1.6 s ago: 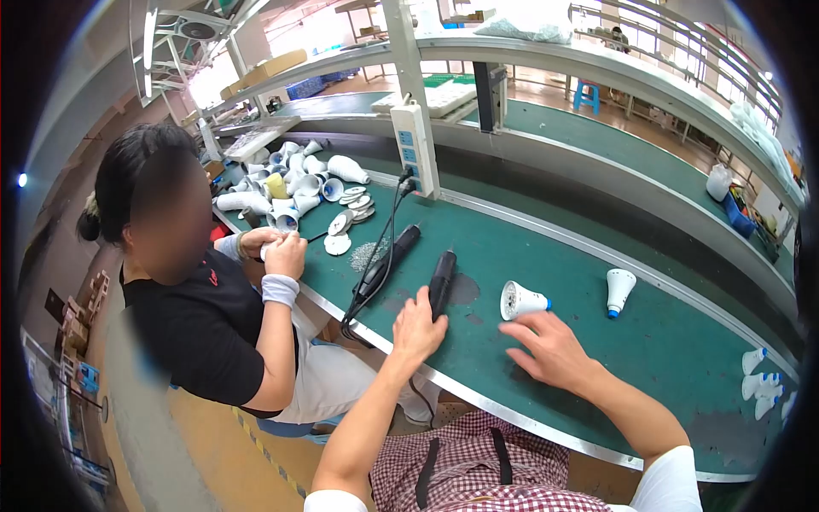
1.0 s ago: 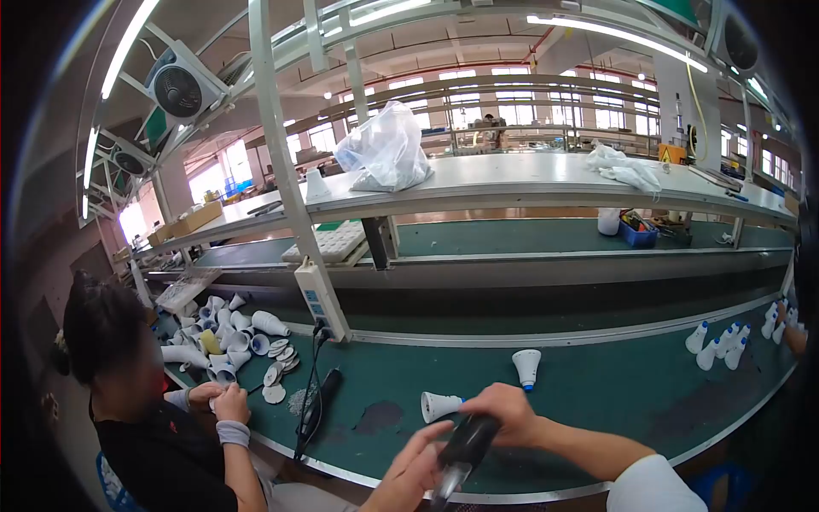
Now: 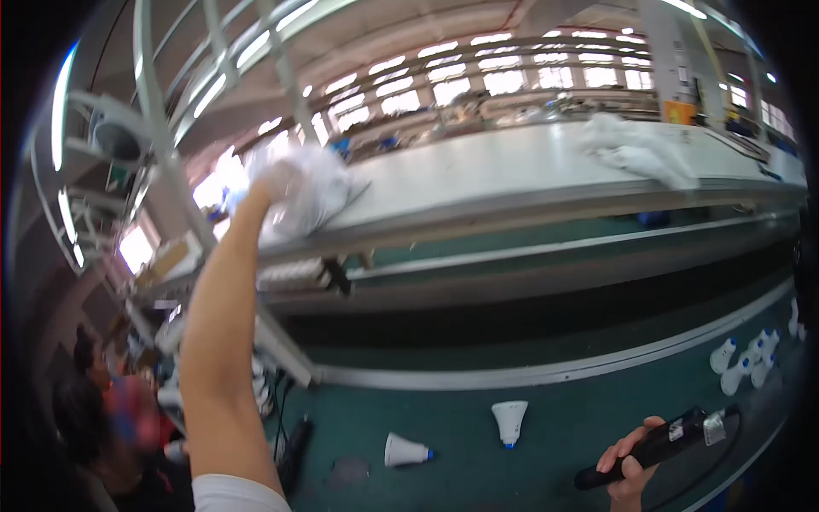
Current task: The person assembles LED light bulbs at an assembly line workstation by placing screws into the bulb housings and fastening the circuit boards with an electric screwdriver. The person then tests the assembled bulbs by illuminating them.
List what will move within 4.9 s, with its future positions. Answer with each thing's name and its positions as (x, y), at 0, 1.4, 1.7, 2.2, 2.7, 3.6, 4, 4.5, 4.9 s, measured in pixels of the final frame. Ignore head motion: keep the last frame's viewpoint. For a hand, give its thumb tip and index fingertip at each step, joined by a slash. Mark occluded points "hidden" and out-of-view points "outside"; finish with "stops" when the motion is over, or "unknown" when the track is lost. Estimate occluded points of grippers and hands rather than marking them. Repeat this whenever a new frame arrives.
black corded electric screwdriver: (644, 452) (583, 479) (587, 489) (584, 506) (587, 511) (592, 453) (610, 448) (637, 458) (660, 463)
handful of small silver screws: hidden hidden (283, 440) hidden hidden (480, 474) stops
left hand: (301, 180)/(300, 179) (275, 451)/(270, 448) (286, 438)/(276, 433) (260, 418)/(265, 432) (370, 434)/(364, 458) (467, 451)/(471, 452) (465, 437)/(464, 431) (498, 463)/(492, 461) (494, 466)/(492, 463)
right hand: (628, 456)/(651, 413) (580, 477)/(597, 433) (582, 490)/(605, 444) outside/(603, 462) outside/(587, 468) (601, 441)/(586, 433) (623, 430)/(611, 416) (647, 442)/(638, 421) (678, 444)/(672, 424)

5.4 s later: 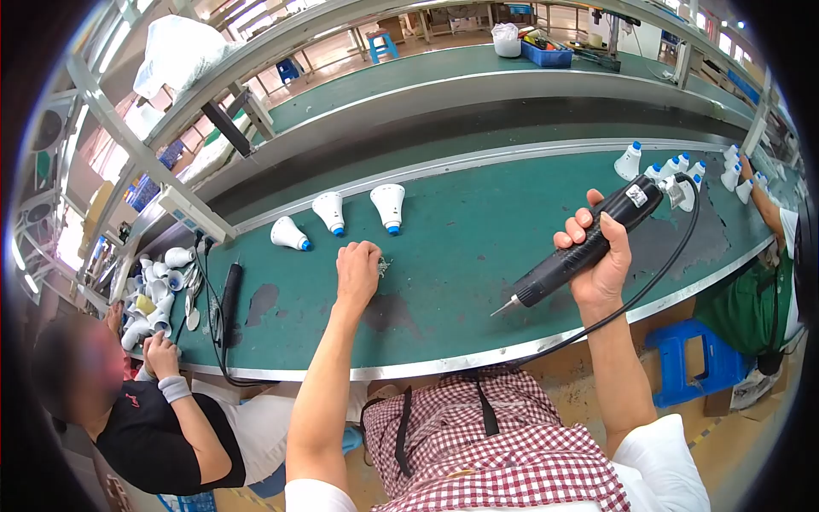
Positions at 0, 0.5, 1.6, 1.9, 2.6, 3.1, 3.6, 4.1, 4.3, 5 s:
black corded electric screwdriver: (589, 243) (596, 252) (552, 218) (556, 220) (569, 224) (609, 212) (601, 202) (547, 181) (545, 181) (533, 180)
white LED bulb housing with blue base: (389, 206) (389, 206) (389, 206) (389, 206) (386, 205) (416, 239) (462, 293) (469, 297) stops
left hand: (379, 252)/(375, 253) (386, 256)/(384, 255) (443, 276)/(449, 280) (445, 277)/(450, 278) (402, 209)/(358, 198) (433, 248)/(418, 210) (457, 288)/(463, 256) (455, 288)/(471, 263) stops
right hand: (605, 217)/(593, 194) (608, 225)/(598, 206) (565, 211)/(560, 175) (569, 216)/(563, 186) (588, 202)/(598, 181) (638, 188)/(637, 157) (626, 199)/(633, 137) (517, 203)/(533, 131) (507, 204)/(527, 136) (482, 215)/(497, 145)

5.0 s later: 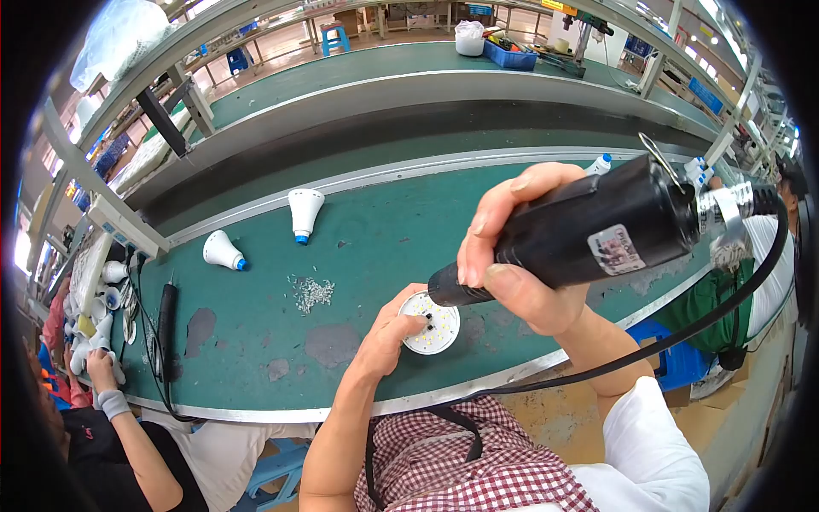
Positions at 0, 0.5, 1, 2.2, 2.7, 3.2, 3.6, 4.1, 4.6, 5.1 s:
black corded electric screwdriver: (563, 237) (542, 212) (552, 212) (592, 154) (584, 152) (575, 150) (568, 149) (511, 185) (484, 198) (568, 191)
white LED bulb housing with blue base: (429, 323) (430, 323) (433, 323) (415, 260) (416, 229) stops
left hand: (422, 324)/(439, 295) (424, 321)/(442, 294) (428, 321)/(446, 295) (475, 322)/(419, 261) unknown
right hand: (483, 276)/(518, 181) (455, 257)/(468, 179) (463, 256)/(482, 185) (619, 87)/(591, 70) unknown

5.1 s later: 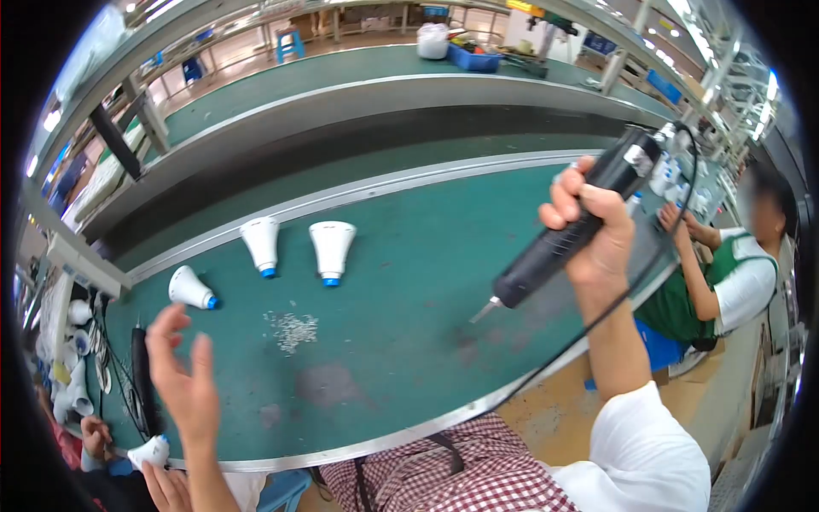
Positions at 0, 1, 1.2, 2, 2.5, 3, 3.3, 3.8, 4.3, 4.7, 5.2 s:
black corded electric screwdriver: (578, 220) (555, 251) (537, 242) (548, 254) (553, 256) (568, 246) (605, 248) (616, 267) (600, 263) (596, 262) (564, 232)
white LED bulb housing with blue base: (331, 250) (331, 250) (331, 250) (331, 250) (331, 250) (336, 239) (408, 322) (419, 349) stops
left hand: (201, 342)/(179, 309) (312, 320)/(305, 314) (314, 316)/(310, 314) (426, 342)/(430, 339) (429, 339)/(425, 327) (349, 254)/(320, 233) (425, 343)/(407, 298) (441, 367)/(420, 322) unknown
right hand: (590, 191)/(585, 159) (564, 232)/(558, 200) (542, 221)/(537, 194) (561, 234)/(555, 202) (561, 242)/(558, 205) (589, 228)/(584, 198) (637, 233)/(635, 188) (615, 272)/(626, 204) (589, 267)/(600, 211) (562, 273)/(576, 209) (503, 267)/(504, 197)

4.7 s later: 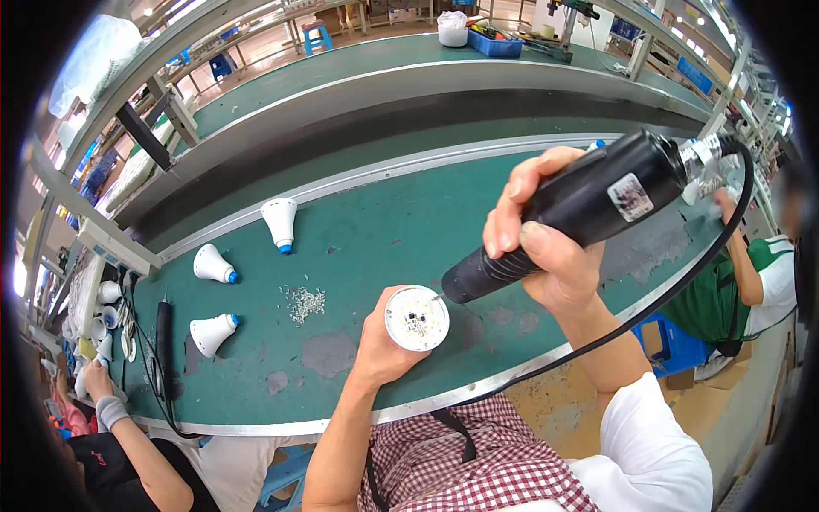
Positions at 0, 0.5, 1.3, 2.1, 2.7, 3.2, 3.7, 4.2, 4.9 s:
black corded electric screwdriver: (563, 220) (520, 186) (528, 164) (496, 204) (461, 224) (455, 232) (454, 232) (471, 223) (464, 226)
white LED bulb housing with blue base: (416, 320) (415, 318) (379, 299) (360, 296) (342, 293) stops
left hand: (437, 339)/(418, 293) (435, 345)/(424, 299) (410, 321)/(397, 287) (434, 309)/(399, 260) (482, 314)/(468, 315) (477, 318)/(464, 319) (481, 316)/(469, 316) (479, 316)/(461, 297) (485, 324)/(471, 319)
right hand: (523, 231)/(538, 165) (451, 220)/(456, 155) (491, 144)/(495, 101) (505, 138)/(491, 160) (429, 202)/(450, 185) (421, 207)/(446, 190) (424, 207)/(445, 189) (446, 200)/(462, 181) (439, 210)/(453, 186)

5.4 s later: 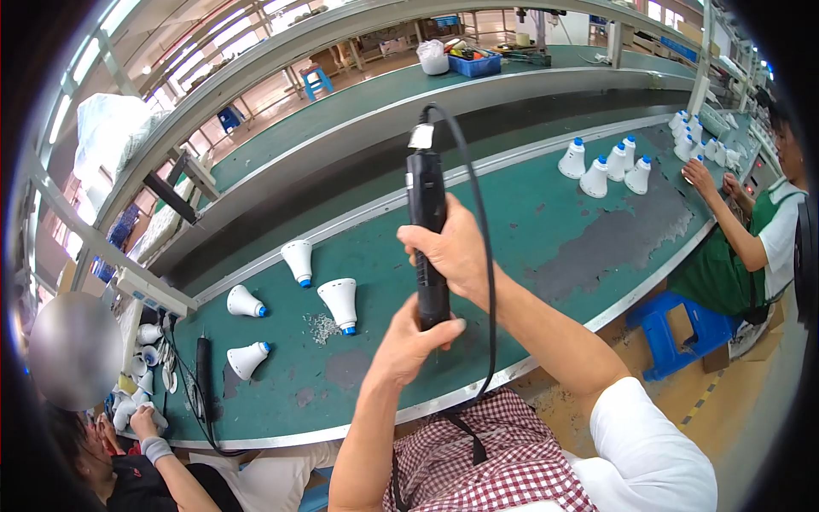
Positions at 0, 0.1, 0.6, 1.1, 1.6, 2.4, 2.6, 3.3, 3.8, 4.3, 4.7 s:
black corded electric screwdriver: (429, 239) (443, 234) (472, 194) (462, 223) (479, 226) (506, 230) (505, 230) (508, 233) (523, 227) (493, 238) (467, 239)
white LED bulb housing with blue base: (339, 303) (339, 303) (386, 316) (392, 320) (392, 320) (392, 320) (392, 320) (392, 320) (393, 316) (396, 325) (410, 328)
left hand: (449, 319)/(432, 304) (397, 305)/(365, 284) (390, 327)/(367, 288) (321, 303)/(318, 305) (319, 304)/(318, 300) (396, 318)/(400, 313) (394, 317)/(401, 313) (405, 317)/(394, 302) (407, 332)/(383, 299) (415, 334)/(383, 297) (428, 345)/(394, 302)
right hand: (403, 230)/(418, 212) (412, 220)/(429, 201) (450, 177)/(464, 139) (451, 206)/(461, 177) (475, 206)/(481, 179) (517, 207)/(516, 175) (515, 208)/(515, 175) (508, 221)/(517, 182) (528, 211)/(535, 171) (481, 238)/(489, 190) (454, 241)/(466, 188)

